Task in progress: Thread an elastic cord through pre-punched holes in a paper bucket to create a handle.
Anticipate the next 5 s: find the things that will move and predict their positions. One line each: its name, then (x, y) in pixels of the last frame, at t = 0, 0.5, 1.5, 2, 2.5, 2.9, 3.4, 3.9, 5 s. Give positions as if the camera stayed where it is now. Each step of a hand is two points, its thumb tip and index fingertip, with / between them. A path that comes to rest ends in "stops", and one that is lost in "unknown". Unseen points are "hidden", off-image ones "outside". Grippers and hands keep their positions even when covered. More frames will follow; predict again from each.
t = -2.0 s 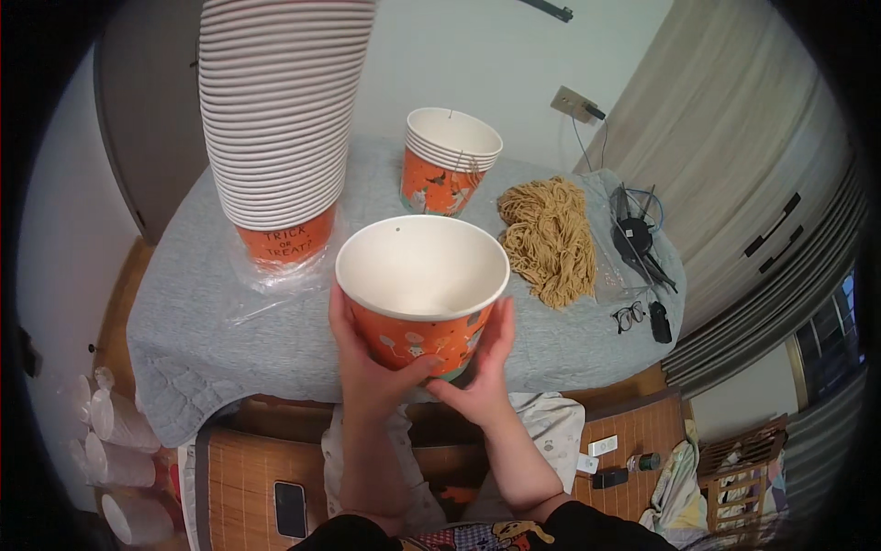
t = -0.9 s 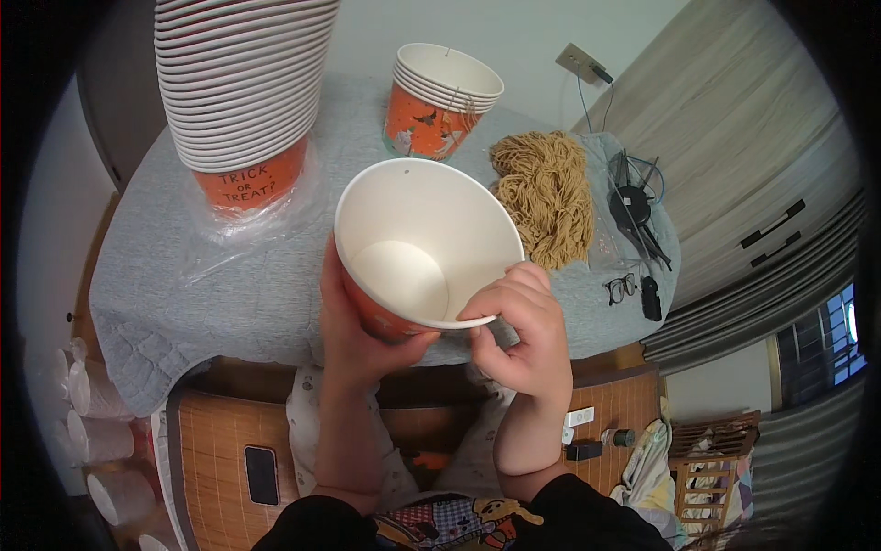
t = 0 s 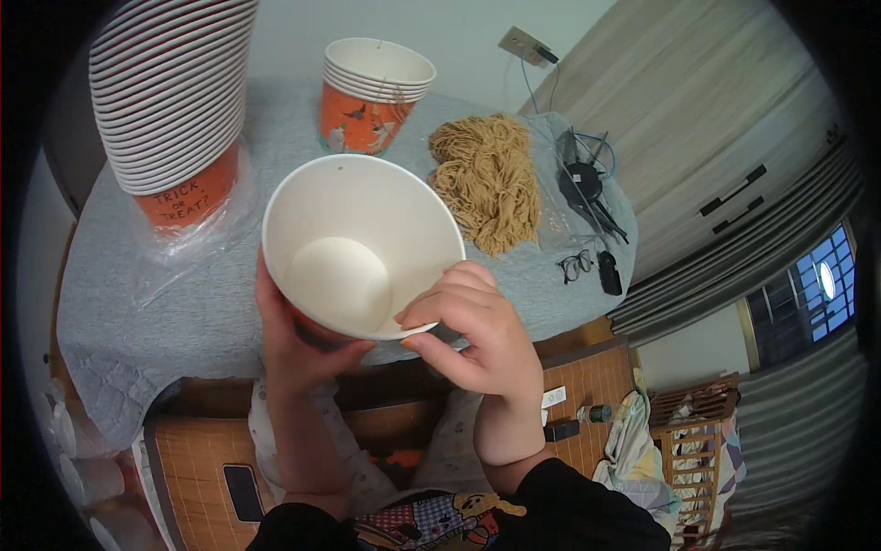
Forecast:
orange paper bucket with white interior: (361, 252) (366, 255) (356, 241) (355, 235) stops
single tan elastic cord: hidden hidden hidden hidden (574, 284) (483, 388) (438, 379) (469, 335) (447, 341)
right hand: (414, 339)/(418, 327) (417, 346)/(422, 332) (580, 189)/(589, 183) (513, 206)/(521, 196) (571, 287)/(576, 284) (480, 398)/(487, 389) (428, 422)/(430, 407) (411, 388)/(429, 347) (420, 365)/(448, 343)

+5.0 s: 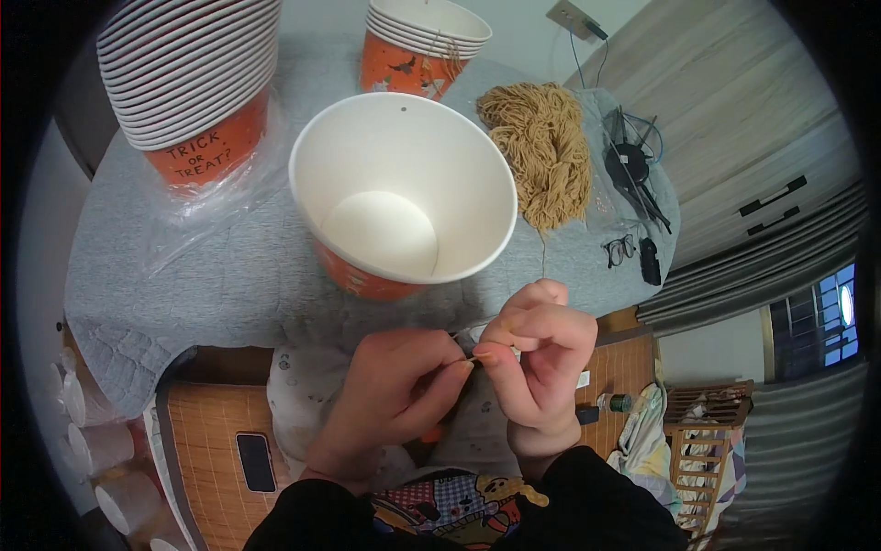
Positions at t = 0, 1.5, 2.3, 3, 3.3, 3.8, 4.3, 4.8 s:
single tan elastic cord: (504, 325) (455, 305) (449, 333) (449, 328) (448, 326) (426, 309) (417, 299) (413, 298)
left hand: (467, 369)/(449, 374) (406, 320)/(393, 305) (408, 326)/(402, 311) (425, 345)/(429, 328) (439, 360)/(444, 339) (407, 339)/(400, 325) (385, 325)/(375, 320) (382, 330)/(375, 320)
right hand: (472, 350)/(509, 329) (494, 437)/(486, 387) (435, 377)/(450, 362) (451, 359)/(470, 356) (449, 358)/(479, 366) (427, 343)/(457, 353) (395, 338)/(420, 348) (402, 342)/(404, 344)

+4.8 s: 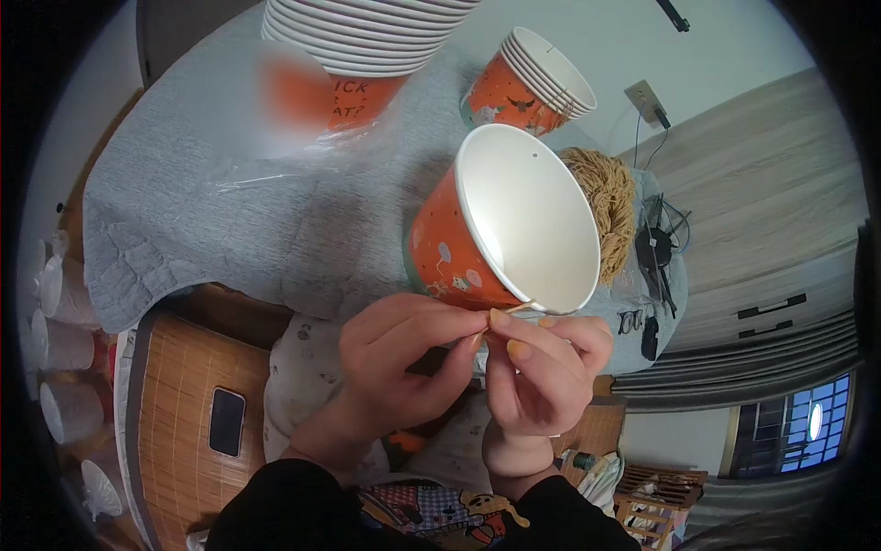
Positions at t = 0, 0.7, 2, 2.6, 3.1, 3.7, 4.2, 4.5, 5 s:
single tan elastic cord: (511, 310) (506, 316) (506, 317) (502, 323) (494, 319) (494, 320) (494, 323) (494, 319) (513, 328)
left hand: (467, 330)/(475, 319) (467, 333)/(479, 315) (472, 337)/(478, 330) (481, 344)/(484, 318) (465, 331)/(479, 316) (467, 324)/(479, 313) (476, 341)/(476, 329) (468, 331)/(468, 316) (482, 351)/(483, 344)
right hand: (482, 345)/(496, 347) (487, 337)/(532, 391) (490, 337)/(525, 383) (502, 343)/(529, 335) (486, 327)/(516, 323) (480, 337)/(512, 326) (478, 339)/(511, 329) (477, 328)/(511, 321) (505, 349)/(548, 340)

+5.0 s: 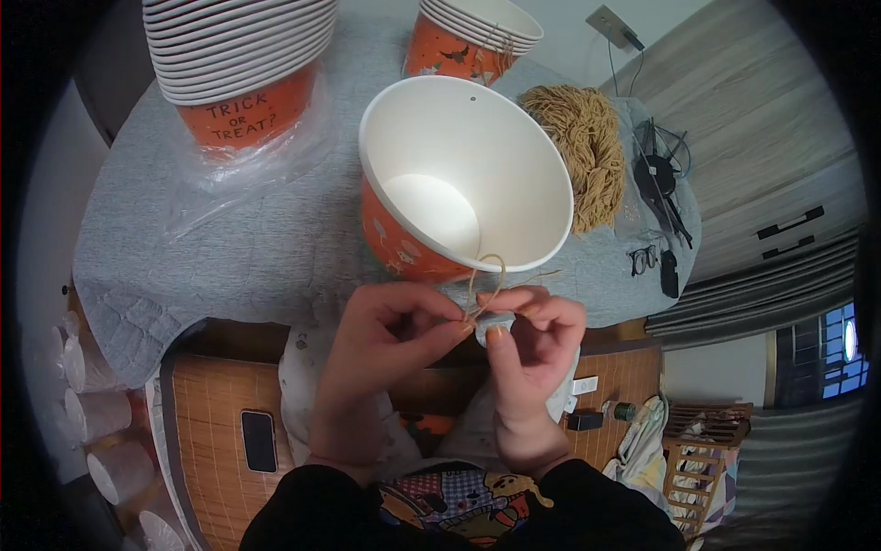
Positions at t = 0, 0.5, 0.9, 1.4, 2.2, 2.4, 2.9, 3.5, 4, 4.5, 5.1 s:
single tan elastic cord: (486, 300) (482, 286) (483, 286) (474, 299) (471, 292) (472, 290) (478, 294) (476, 319) (470, 327) (439, 351) (443, 334)
left hand: (458, 332)/(457, 324) (464, 337)/(464, 336) (468, 337)/(477, 335) (462, 318)/(470, 319) (460, 317)/(456, 312) (454, 316)/(450, 311) (454, 317)/(457, 321) (460, 360)/(462, 342) (455, 363)/(459, 354) (442, 301)/(456, 294) (440, 292)/(449, 282)
right hand: (482, 325)/(528, 306) (472, 305)/(529, 268) (478, 296)/(532, 271) (463, 345)/(504, 362) (469, 329)/(524, 334) (466, 330)/(521, 328) (459, 345)/(513, 339) (463, 368)/(507, 375) (458, 376)/(496, 389) (437, 402)/(443, 406) (448, 364)/(463, 373)

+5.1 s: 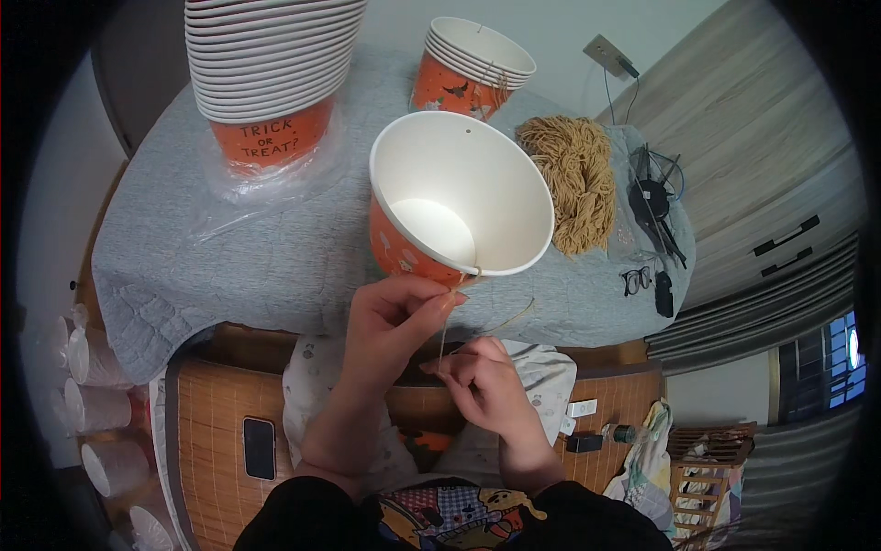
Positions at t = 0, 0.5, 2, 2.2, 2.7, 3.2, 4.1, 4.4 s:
orange paper bucket with white interior: (456, 202) (456, 202) (525, 347) (520, 417) (506, 414) (462, 237) (451, 230) (451, 230)
single tan elastic cord: (443, 342) (437, 358) (609, 474) (554, 461) (520, 390) (457, 254) (528, 257) (529, 251)
left hand: (441, 301)/(450, 293) (453, 299)/(452, 288) (449, 418)/(444, 409) (423, 460)/(424, 447) (418, 389)/(431, 364) (417, 430)/(438, 405) (419, 334)/(437, 366) (462, 341)/(459, 374)
right hand: (448, 372)/(461, 380) (437, 397)/(426, 390) (673, 477)/(695, 441) (672, 421)/(676, 409) (609, 416)/(620, 359) (474, 347)/(498, 307) (543, 355)/(559, 341) (533, 366)/(565, 358)

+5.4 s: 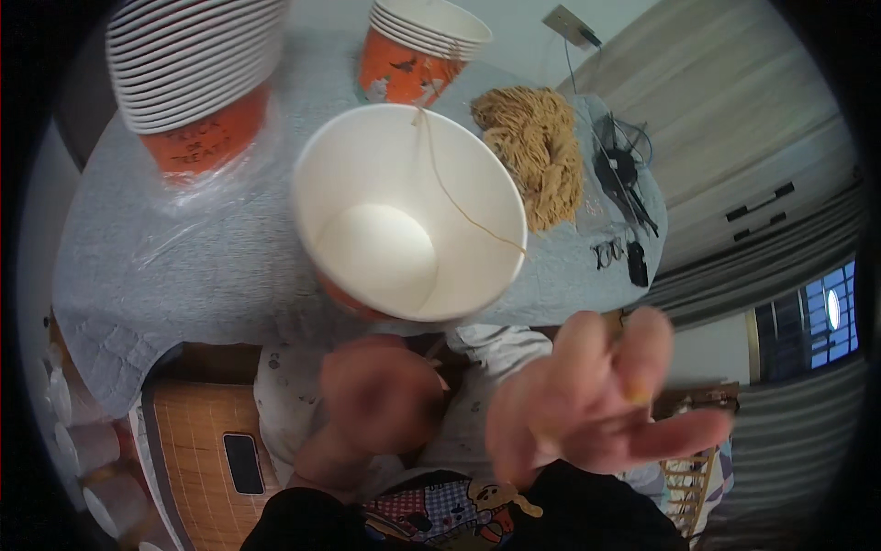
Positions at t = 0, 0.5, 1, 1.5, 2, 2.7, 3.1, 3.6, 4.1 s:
single tan elastic cord: (490, 234) (485, 234) (485, 234) (483, 234) (482, 232) (474, 224) (473, 229) (478, 228) (474, 248)
left hand: (421, 375)/(429, 384) (390, 343)/(396, 358) (391, 339)/(392, 355) (397, 339)/(395, 347) (405, 330)/(404, 333) (418, 327)/(410, 331) (414, 354)/(416, 340) (407, 346)/(402, 331) (399, 341)/(397, 329)
right hand: (698, 433)/(641, 383) (768, 366)/(738, 349) (768, 385)/(748, 379) (733, 420)/(709, 425) (702, 480)/(651, 418) (449, 345)/(439, 291) (481, 435)/(461, 392) (437, 327)/(451, 330) (427, 362)/(490, 353)

